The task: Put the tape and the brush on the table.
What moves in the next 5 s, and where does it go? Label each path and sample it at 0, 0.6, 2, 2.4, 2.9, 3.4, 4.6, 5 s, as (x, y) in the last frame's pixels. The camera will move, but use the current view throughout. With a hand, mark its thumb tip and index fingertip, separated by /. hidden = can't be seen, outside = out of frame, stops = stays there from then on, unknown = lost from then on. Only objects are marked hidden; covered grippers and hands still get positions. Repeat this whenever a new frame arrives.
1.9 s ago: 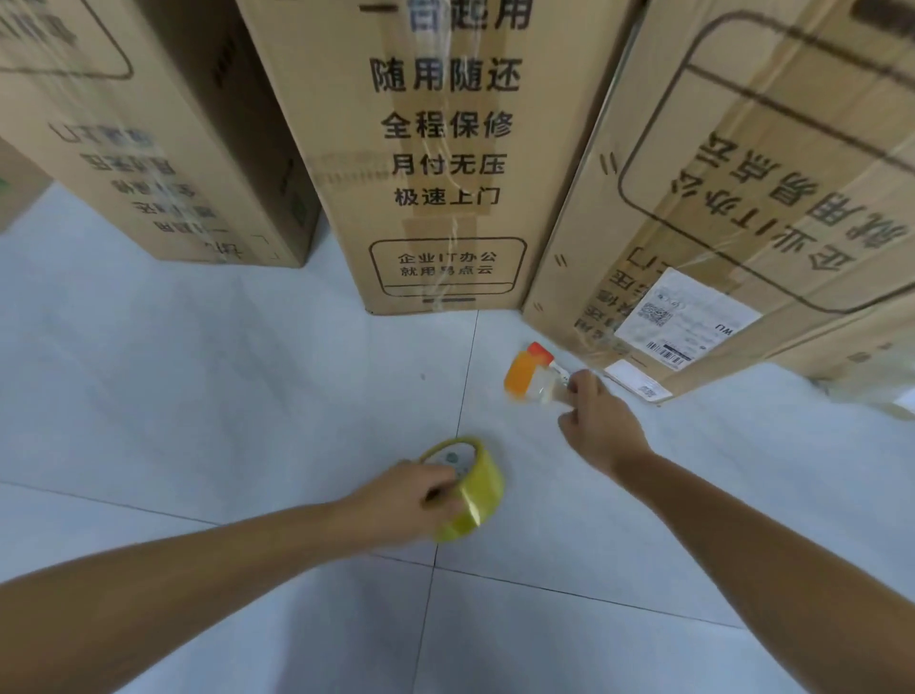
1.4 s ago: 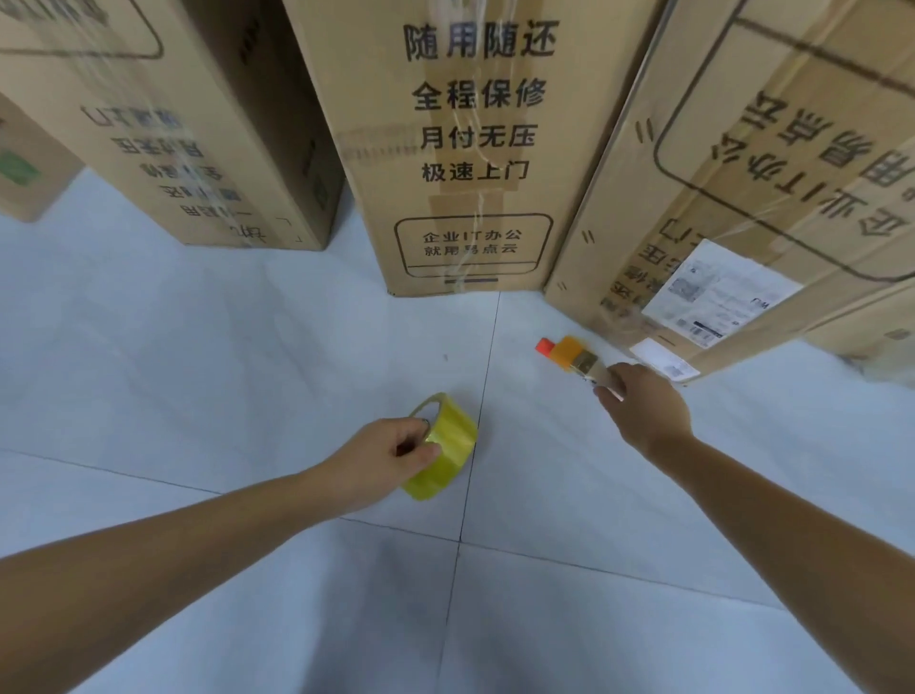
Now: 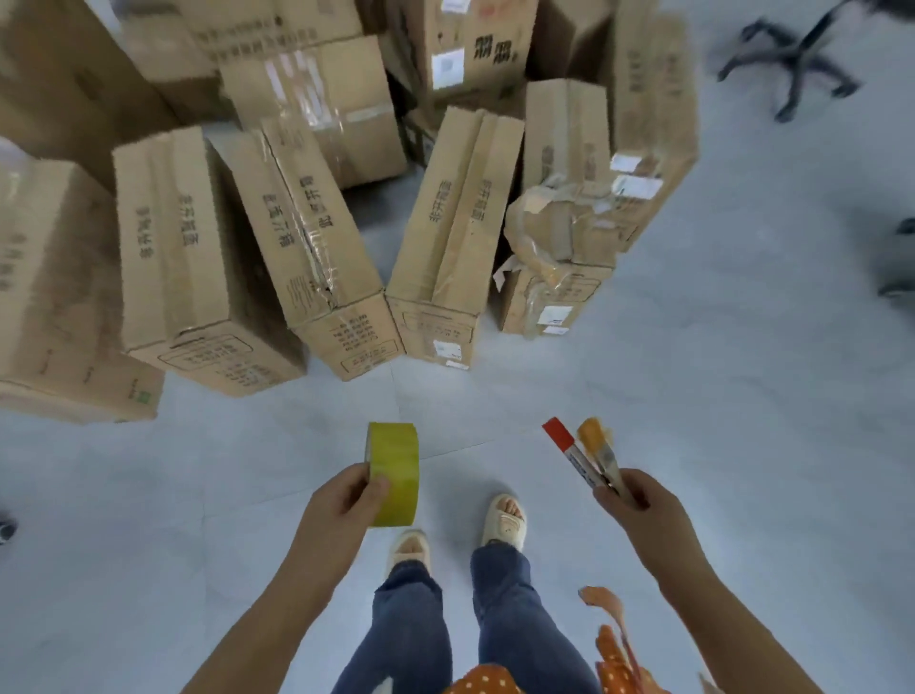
yellow tape roll: (392, 474) (596, 643) outside hidden hidden hidden outside outside
orange-bristled paintbrush: (605, 456) outside hidden hidden hidden hidden hidden hidden
red-capped white marker: (576, 456) outside hidden hidden hidden hidden hidden hidden
left hand: (382, 474)/(391, 489) (602, 679)/outside unknown
right hand: (600, 484)/(600, 492) outside unknown

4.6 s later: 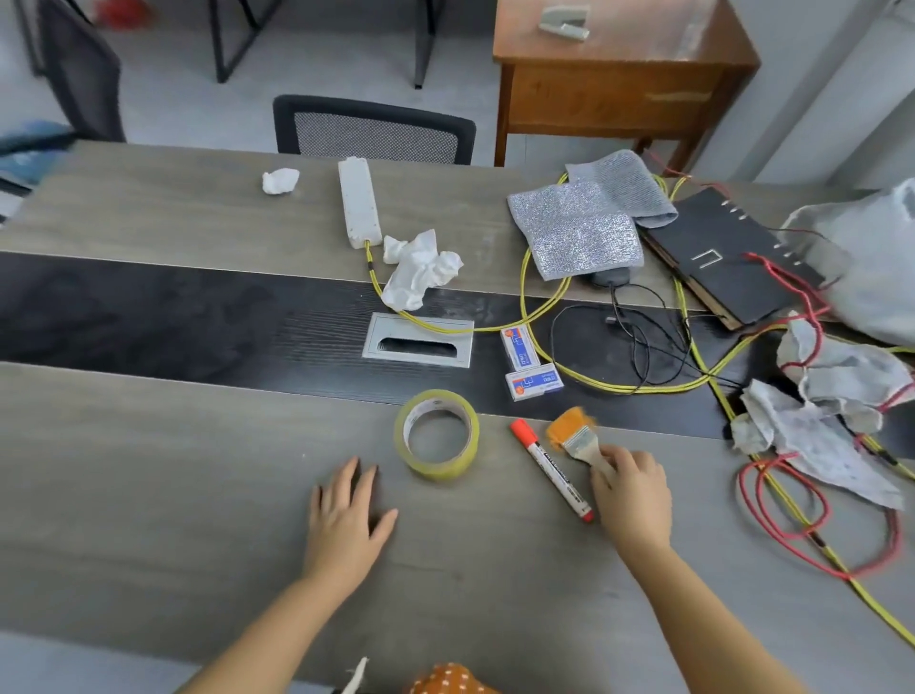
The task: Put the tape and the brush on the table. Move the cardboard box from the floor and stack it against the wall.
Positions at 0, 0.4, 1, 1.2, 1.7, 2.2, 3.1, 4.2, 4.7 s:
orange-bristled paintbrush: (583, 444) (575, 464) stops
left hand: (398, 500)/(370, 463) (367, 492)/(357, 457) outside outside outside outside unknown
right hand: (602, 468)/(604, 453) (542, 439)/(546, 410) outside outside outside outside outside outside outside

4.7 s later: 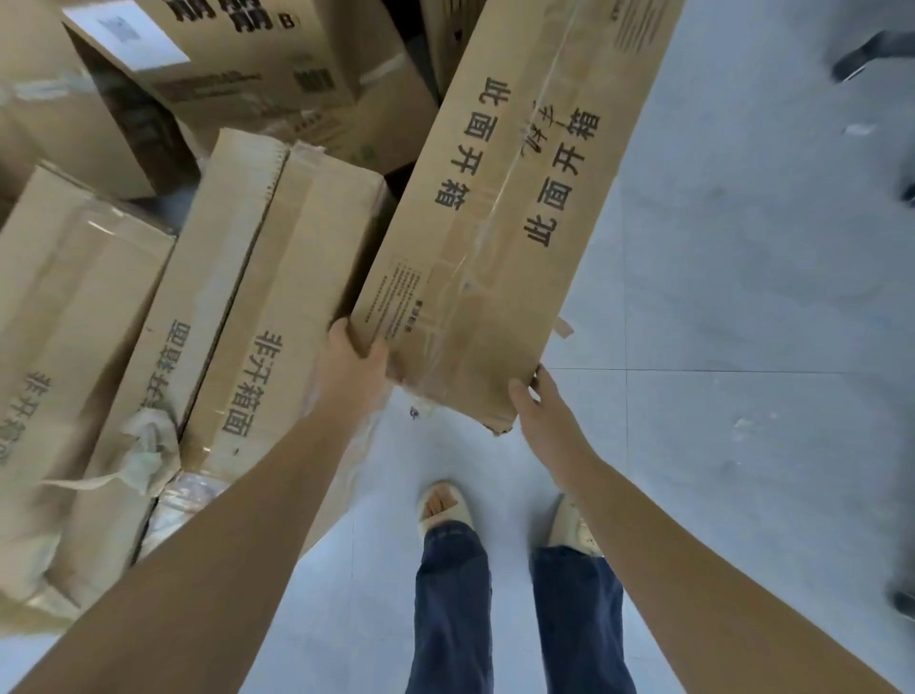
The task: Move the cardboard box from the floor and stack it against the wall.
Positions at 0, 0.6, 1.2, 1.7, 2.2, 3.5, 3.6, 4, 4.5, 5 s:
long sealed cardboard box with handwriting: (508, 200) (559, 242) (573, 234) outside hidden hidden hidden hidden hidden hidden
left hand: (378, 338)/(352, 321) (493, 396)/(490, 384) (489, 336)/(478, 329) unknown
right hand: (513, 377)/(520, 355) (639, 407)/(637, 383) (739, 352)/(742, 328) unknown

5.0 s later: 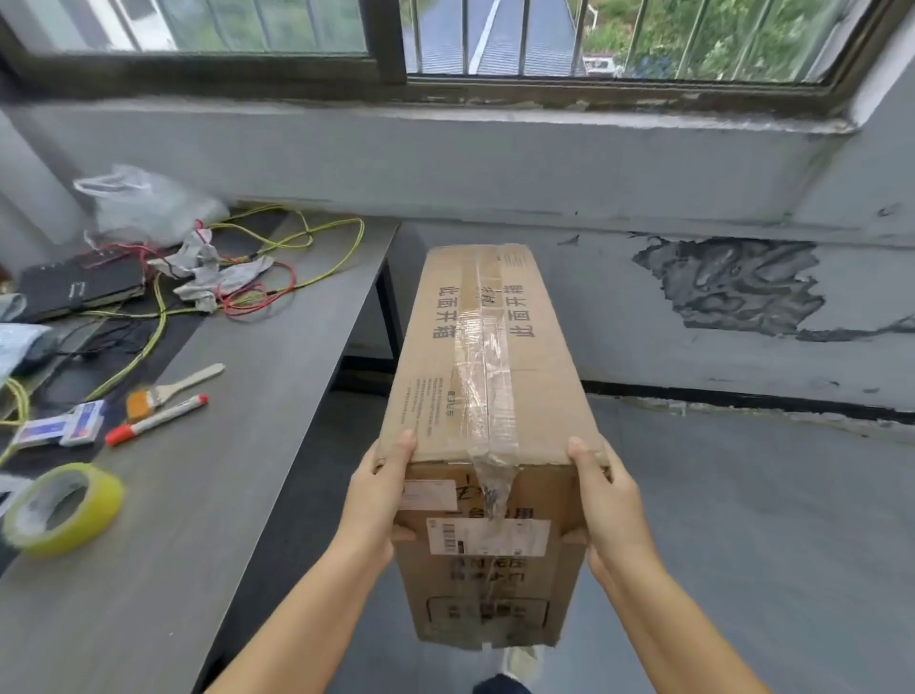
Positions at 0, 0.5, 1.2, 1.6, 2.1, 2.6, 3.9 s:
long sealed cardboard box with handwriting: (486, 432) (468, 390) (459, 389) (459, 395) (458, 403) (458, 403) hidden
left hand: (407, 430)/(409, 428) (421, 431)/(419, 429) (421, 467)/(418, 473) (417, 474)/(410, 482) (394, 423)/(403, 410) (407, 420)/(434, 405) unknown
right hand: (572, 440)/(574, 426) (512, 435)/(524, 427) (492, 475)/(498, 458) (492, 480)/(505, 473) (564, 471)/(559, 449) (658, 591)/(672, 546) unknown

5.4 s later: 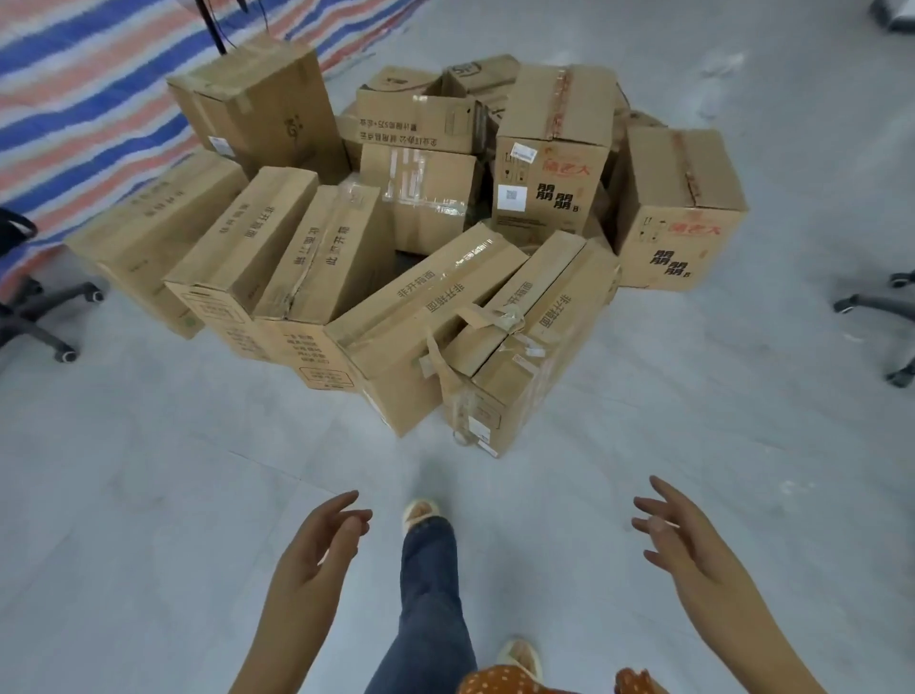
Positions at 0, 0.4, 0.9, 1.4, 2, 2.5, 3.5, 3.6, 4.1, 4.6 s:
long cardboard box with torn loose tape: (532, 336) (532, 336) (535, 328) (545, 334) (595, 296) (605, 89) outside outside hidden hidden
left hand: (351, 520)/(365, 499) (400, 328)/(409, 327) (453, 337)/(452, 344) (485, 336)/(480, 343) (527, 267)/(523, 273) (519, 135)/(513, 136) outside unknown
right hand: (655, 521)/(646, 479) (592, 390)/(594, 378) (520, 385)/(534, 394) (539, 369)/(546, 368) (613, 306)/(612, 291) (660, 139)/(669, 105) outside outside unknown

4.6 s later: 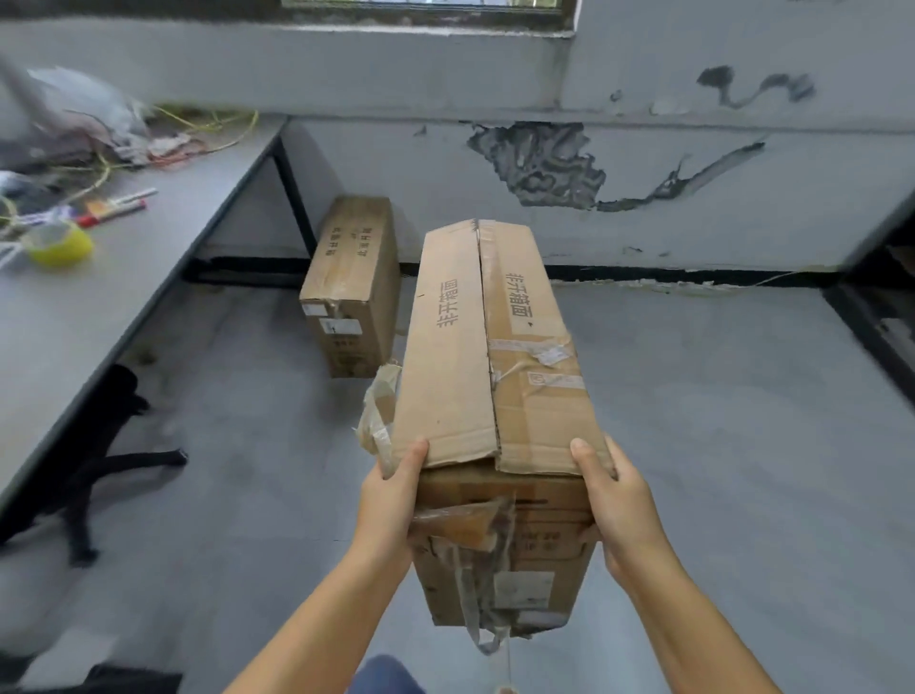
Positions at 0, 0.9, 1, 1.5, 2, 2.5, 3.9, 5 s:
long cardboard box with torn loose tape: (493, 415) (424, 187) (428, 188) (418, 230) (407, 245) (401, 236) (354, 137) hidden
left hand: (423, 437)/(426, 441) (393, 213)/(393, 224) (399, 212)/(396, 226) (399, 277)/(395, 287) (384, 307)/(386, 320) (370, 291)/(374, 306) (321, 166)/(335, 162) (347, 608)/(353, 653)
right hand: (574, 438)/(566, 425) (465, 215)/(467, 218) (466, 213)/(467, 215) (451, 284)/(459, 281) (436, 303)/(438, 296) (432, 291)/(432, 292) (408, 255)/(424, 244) outside

